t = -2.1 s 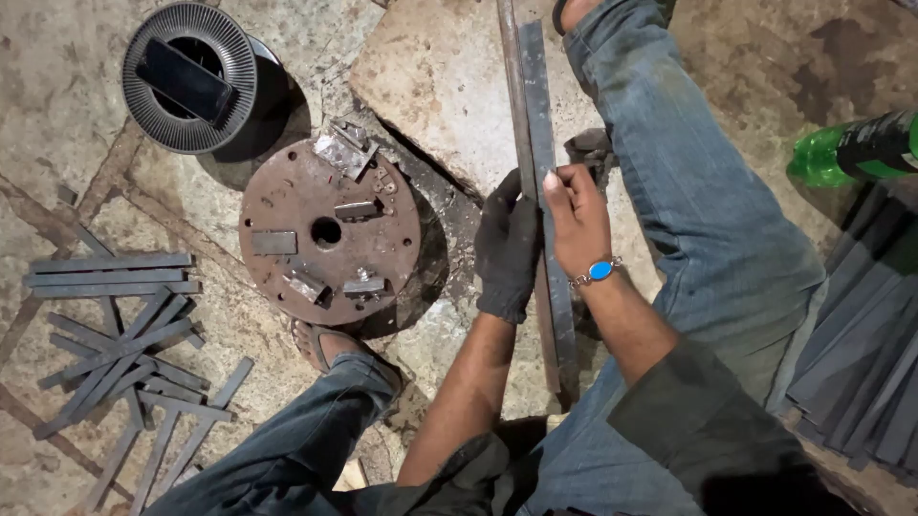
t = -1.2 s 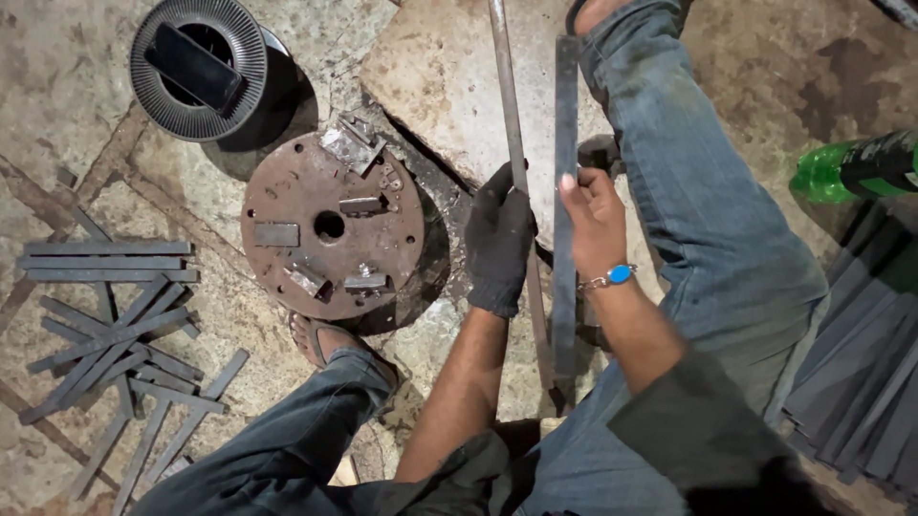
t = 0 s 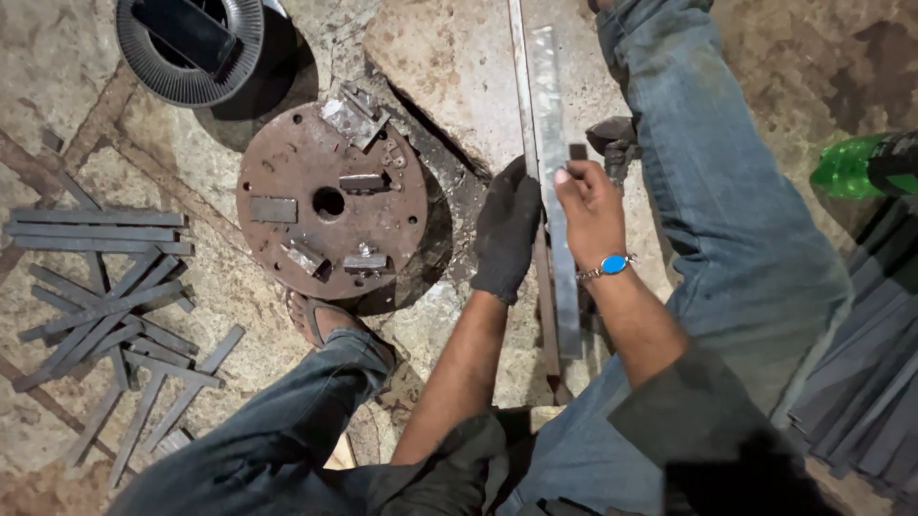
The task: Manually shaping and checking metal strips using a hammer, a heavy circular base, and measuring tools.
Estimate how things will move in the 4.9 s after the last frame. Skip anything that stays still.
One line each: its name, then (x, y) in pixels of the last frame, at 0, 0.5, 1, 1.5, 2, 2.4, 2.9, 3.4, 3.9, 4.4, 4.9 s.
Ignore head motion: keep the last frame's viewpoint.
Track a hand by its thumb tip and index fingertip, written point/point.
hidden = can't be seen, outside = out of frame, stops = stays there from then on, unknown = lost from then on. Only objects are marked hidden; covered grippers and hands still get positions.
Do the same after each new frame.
flat grey metal strip: (556, 193) (566, 194) (547, 186) (394, 197) (331, 209) (317, 199) (326, 197) (331, 203) (335, 201) (330, 204) (331, 212)
long square steel rod: (534, 179) (534, 178) (521, 147) stops
metal-handled hammer: (617, 149) (617, 149) (617, 149) (617, 149) (617, 149) (612, 146) (529, 165) (374, 196) (397, 201) (405, 193) (350, 207)
left hand: (530, 182)/(529, 161) (540, 172)/(525, 157) (500, 212)/(515, 238) (407, 275)/(405, 275) (337, 268)/(351, 278) (325, 272)/(331, 278) (326, 267)/(340, 280) (332, 273)/(341, 278) stops
right hand: (557, 177)/(555, 173) (566, 185)/(570, 177) (547, 190)/(554, 176) (398, 221)/(412, 212) (401, 212)/(407, 187) (584, 185)/(629, 184) (511, 213)/(527, 211) (382, 249)/(396, 230) (359, 259)/(377, 233) (370, 260)/(387, 248) (353, 265)/(373, 248)

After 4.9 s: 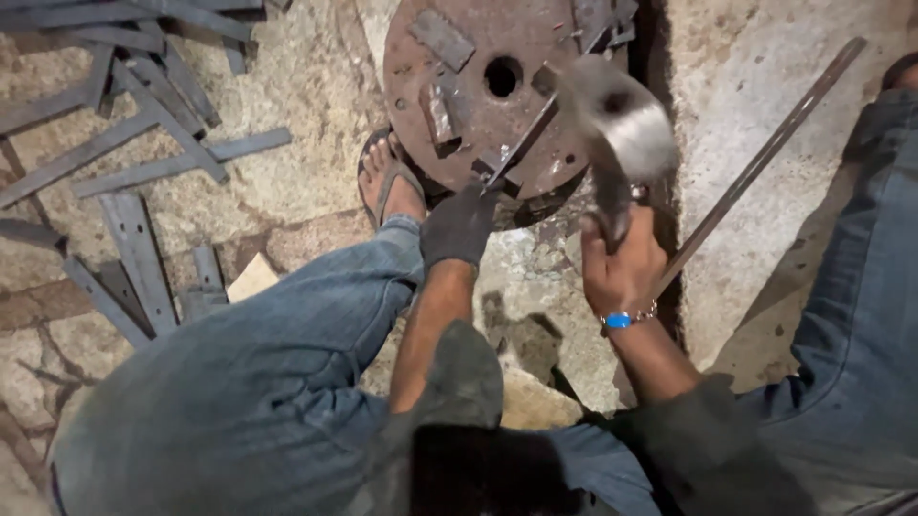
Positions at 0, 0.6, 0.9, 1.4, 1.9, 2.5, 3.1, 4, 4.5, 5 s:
flat grey metal strip: (538, 123) (538, 116) (527, 107) (552, 101) (797, 196) (859, 327) (804, 297) (793, 277) (812, 269) (816, 270)
long square steel rod: (737, 186) (737, 186) (737, 186) (737, 186) (734, 187) (731, 188) (684, 289) (731, 239) stops
metal-handled hammer: (614, 151) (632, 143) (633, 162) (764, 259) (842, 253) stops
left hand: (496, 187)/(481, 191) (493, 188)/(476, 192) (491, 183)/(472, 183) (550, 196)/(524, 205) (736, 292)/(703, 285) (820, 224)/(775, 208) (824, 304)/(819, 283) (836, 252)/(812, 236) (823, 259)/(811, 240) (834, 261)/(811, 245)
right hand: (584, 215)/(609, 210) (593, 208)/(615, 206) (610, 239)/(620, 250) (716, 291)/(737, 298) (771, 192)/(750, 188) (914, 295)/(887, 293) (832, 282)/(815, 275) (813, 260)/(808, 261) (825, 262)/(815, 262) (827, 266)/(815, 263)

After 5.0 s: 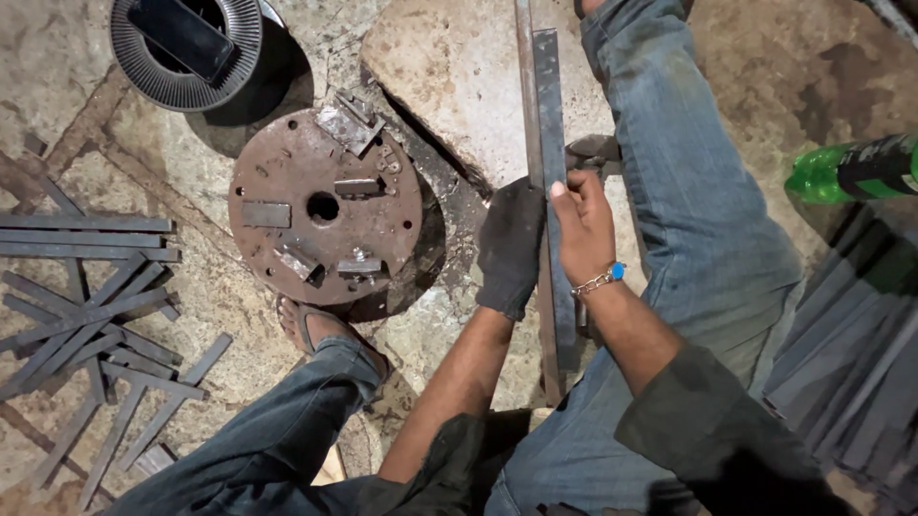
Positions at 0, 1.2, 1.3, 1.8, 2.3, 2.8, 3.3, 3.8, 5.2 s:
flat grey metal strip: (556, 193) (577, 171) (587, 179) (550, 202) (549, 196) (550, 197) (550, 193) (556, 185) (405, 177)
long square steel rod: (538, 193) (525, 190) (523, 205) (528, 194) (532, 193) (531, 198) (533, 198) (526, 209) (550, 163)
left hand: (536, 188)/(538, 180) (519, 185)/(532, 171) (522, 183)/(534, 176) (520, 187)/(522, 175) (525, 191)/(522, 177) (521, 190)/(522, 177) (523, 192)/(522, 181) (523, 198)/(511, 185) (406, 266)/(395, 267)
right hand: (556, 187)/(556, 188) (594, 177)/(559, 162) (607, 175)/(560, 157) (550, 189)/(546, 189) (550, 187)/(547, 189) (549, 187)/(545, 191) (550, 186)/(548, 190) (555, 187)/(555, 189) (539, 208)/(562, 188)

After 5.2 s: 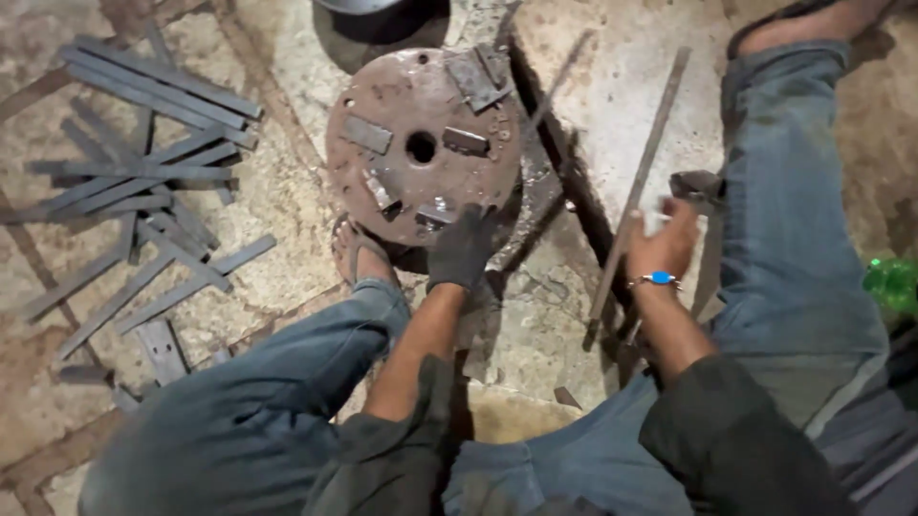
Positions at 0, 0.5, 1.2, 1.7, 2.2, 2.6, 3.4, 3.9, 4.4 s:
flat grey metal strip: (528, 136) (474, 148) (459, 143) (468, 115) (460, 111) (456, 136) (459, 128) (462, 104) (461, 131)
metal-handled hammer: (694, 193) (699, 221) (548, 175) (492, 157) (488, 147) (474, 150) (476, 142) (474, 156) (477, 162)
left hand: (495, 222)/(478, 220) (457, 203)/(444, 213) (434, 214)/(436, 211) (434, 193)/(435, 198) (431, 192)/(433, 195) (440, 210)/(432, 218) (445, 185)/(441, 194) (439, 178)/(438, 184) (441, 211)/(436, 218)
right hand: (636, 214)/(668, 202) (668, 247)/(704, 250) (555, 218)/(574, 210) (501, 189)/(522, 179) (497, 191)/(520, 191) (490, 194)/(508, 175) (489, 186)/(509, 175) (487, 196)/(513, 196) (489, 208)/(515, 207)

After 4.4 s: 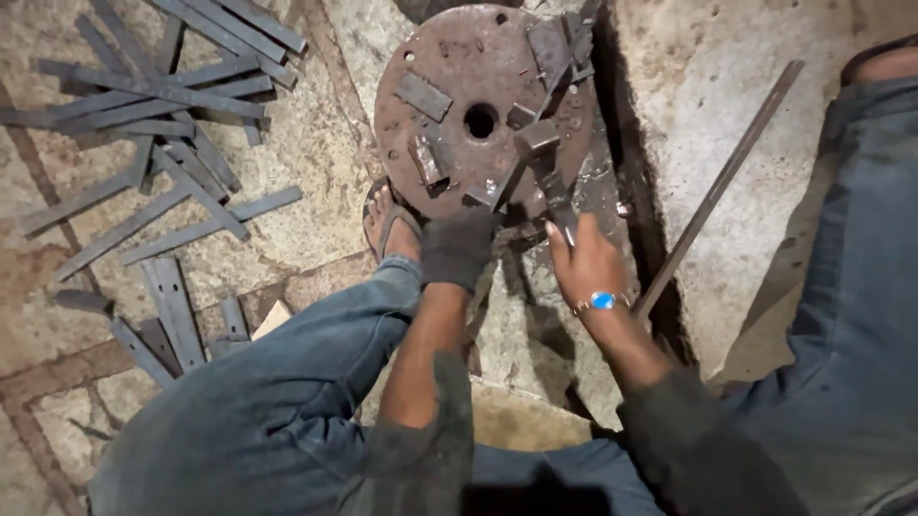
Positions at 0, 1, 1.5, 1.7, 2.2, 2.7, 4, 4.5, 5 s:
flat grey metal strip: (534, 132) (525, 137) (547, 91) (552, 82) (536, 118) (711, 190) (739, 274) (735, 266) (745, 260)
long square steel rod: (703, 209) (703, 209) (703, 209) (703, 209) (703, 209) (703, 209) (649, 249) (678, 227) (681, 224)
metal-handled hammer: (549, 175) (568, 165) (550, 174) (556, 170) (721, 224) (833, 277) stops
left hand: (495, 220)/(485, 225) (488, 217)/(488, 217) (514, 179)/(500, 188) (519, 181)/(511, 179) (514, 201)/(502, 200) (661, 262)/(652, 281) (739, 251)/(747, 218) (752, 230)/(753, 206) (755, 237)/(756, 212)
right hand: (552, 228)/(581, 231) (562, 231)/(586, 235) (554, 244)/(576, 245) (551, 226)/(573, 223) (670, 260)/(688, 270) (732, 229)/(751, 225) (756, 259)/(756, 255) (748, 252)/(749, 248) (756, 247)/(757, 241)

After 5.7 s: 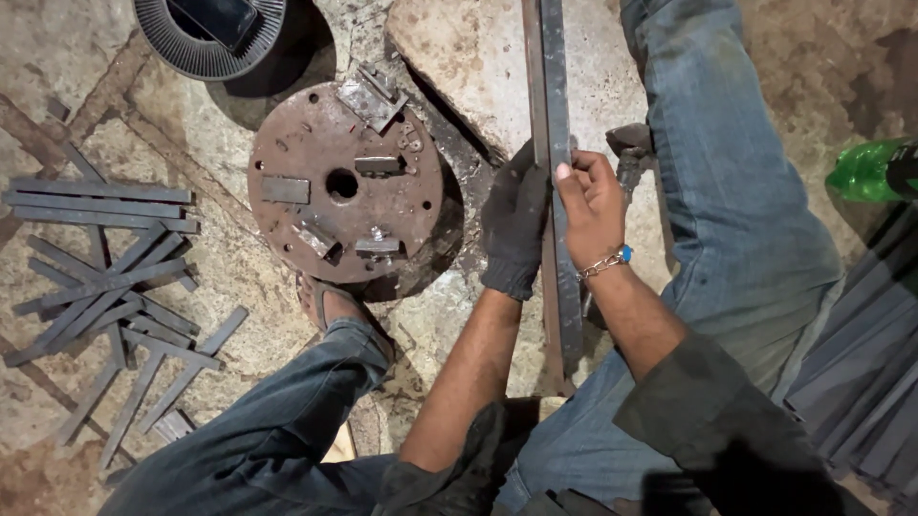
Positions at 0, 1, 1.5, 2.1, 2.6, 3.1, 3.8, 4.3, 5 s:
flat grey metal strip: (562, 179) (558, 180) (558, 178) (554, 181) (556, 181) (559, 179) (560, 172) (600, 167) (552, 183)
long square steel rod: (544, 179) (538, 179) (538, 177) (534, 179) (536, 179) (537, 178) (540, 177) (511, 183) (533, 185)
left hand: (540, 166)/(538, 145) (533, 167)/(532, 149) (533, 172)/(530, 148) (530, 167)/(529, 148) (532, 171)/(531, 150) (536, 169)/(535, 148) (536, 167)/(535, 146) (501, 164)/(496, 149) (527, 155)/(528, 139)
right hand: (562, 170)/(563, 161) (559, 171)/(561, 163) (558, 170)/(559, 163) (555, 174)/(556, 165) (557, 172)/(558, 163) (558, 171)/(559, 159) (560, 166)/(562, 159) (637, 148)/(590, 154) (550, 169)/(553, 143)

